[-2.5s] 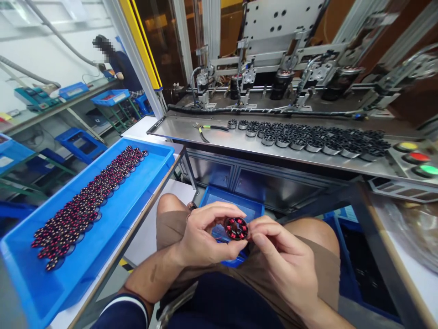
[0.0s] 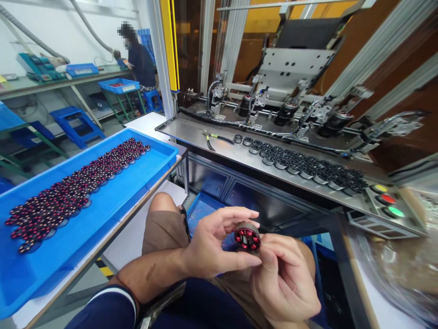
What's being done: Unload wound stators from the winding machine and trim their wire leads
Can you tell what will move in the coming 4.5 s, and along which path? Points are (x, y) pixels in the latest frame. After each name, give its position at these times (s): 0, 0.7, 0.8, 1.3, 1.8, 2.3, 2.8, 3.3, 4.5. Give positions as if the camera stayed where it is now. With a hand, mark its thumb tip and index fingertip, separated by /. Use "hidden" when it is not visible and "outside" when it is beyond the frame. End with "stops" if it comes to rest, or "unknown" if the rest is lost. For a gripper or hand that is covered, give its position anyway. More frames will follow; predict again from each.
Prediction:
left hand: (260, 264)/(250, 217) (238, 248)/(240, 228) (240, 253)/(235, 224) (253, 257)/(245, 231) (259, 267)/(251, 230) (253, 260)/(250, 230) (240, 265)/(244, 233) (251, 250)/(254, 241) (232, 227)/(244, 221)
right hand: (261, 240)/(256, 246) (266, 233)/(260, 246) (265, 234)/(261, 247) (269, 242)/(263, 252) (257, 233)/(250, 248) (252, 230)/(247, 244) (258, 244)/(253, 250) (261, 253)/(271, 231) (270, 232)/(263, 245)

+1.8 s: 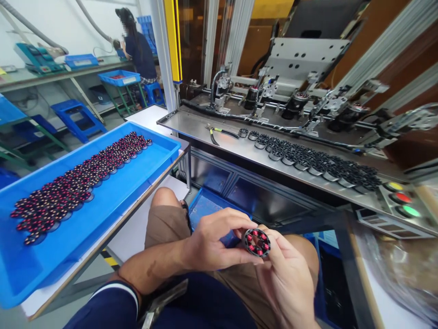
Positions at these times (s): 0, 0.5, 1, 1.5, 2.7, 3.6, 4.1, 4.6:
stator wound with red wire: (257, 242) (253, 240) (250, 242) (255, 245) (255, 240) (267, 240) (261, 236) (256, 218)
left hand: (267, 267)/(259, 228) (260, 259)/(257, 228) (247, 265)/(251, 231) (260, 250)/(261, 239) (240, 226)/(252, 219) (263, 244)/(269, 236) (265, 250)/(258, 225) (261, 240)/(249, 217)
right hand: (265, 232)/(257, 246) (260, 228)/(253, 242) (266, 243)/(260, 250) (269, 253)/(282, 230) (280, 231)/(273, 245) (296, 235)/(289, 250) (291, 230)/(288, 247) (267, 235)/(254, 252)

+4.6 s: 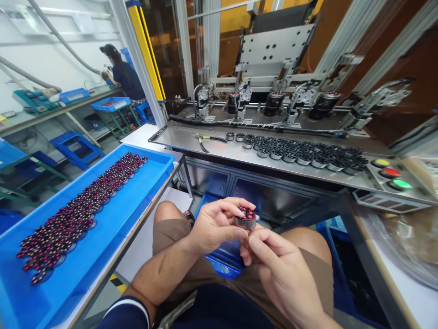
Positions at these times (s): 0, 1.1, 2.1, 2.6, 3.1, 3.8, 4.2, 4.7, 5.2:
stator wound with red wire: (245, 218) (248, 231) (231, 240) (185, 215) (168, 199) (187, 208) (216, 220) (214, 223) (213, 226)
wire cutters with green and black handles: (205, 140) (205, 140) (205, 140) (205, 140) hidden hidden (240, 253) (238, 251) (235, 251)
left hand: (251, 240)/(240, 218) (255, 255)/(252, 220) (235, 252)/(244, 237) (195, 227)/(192, 207) (176, 207)/(169, 189) (193, 218)/(190, 204) (222, 228)/(220, 214) (220, 232)/(219, 217) (220, 236)/(218, 222)
right hand: (255, 233)/(249, 253) (262, 235)/(262, 249) (263, 244)/(260, 234) (219, 178)/(221, 177) unknown

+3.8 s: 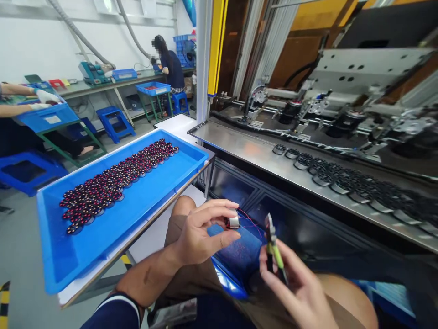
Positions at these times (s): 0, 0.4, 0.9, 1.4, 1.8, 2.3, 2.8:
stator wound with red wire: (232, 220) (271, 248) (268, 251) (267, 255) (267, 254) (266, 254) (270, 263)
left hand: (239, 234)/(237, 217) (277, 261)/(277, 243) (273, 264)/(277, 247) (274, 271)/(275, 253) (274, 269)/(275, 250) (272, 274)/(275, 242) (276, 282)/(278, 251)

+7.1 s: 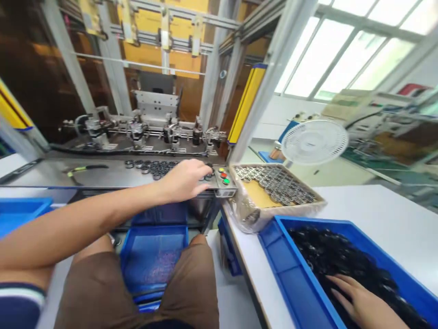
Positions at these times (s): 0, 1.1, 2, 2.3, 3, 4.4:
bare metal stator core: hidden (266, 226) (286, 284) (287, 289) (281, 283) (287, 292)
black plastic stator end cap: hidden hidden (295, 290) (295, 296) (285, 289) (279, 287)
left hand: (206, 184)/(208, 176) (276, 225)/(268, 213) (302, 318)/(290, 274) (299, 323)/(289, 277) (289, 294)/(290, 274) outside/(296, 281)

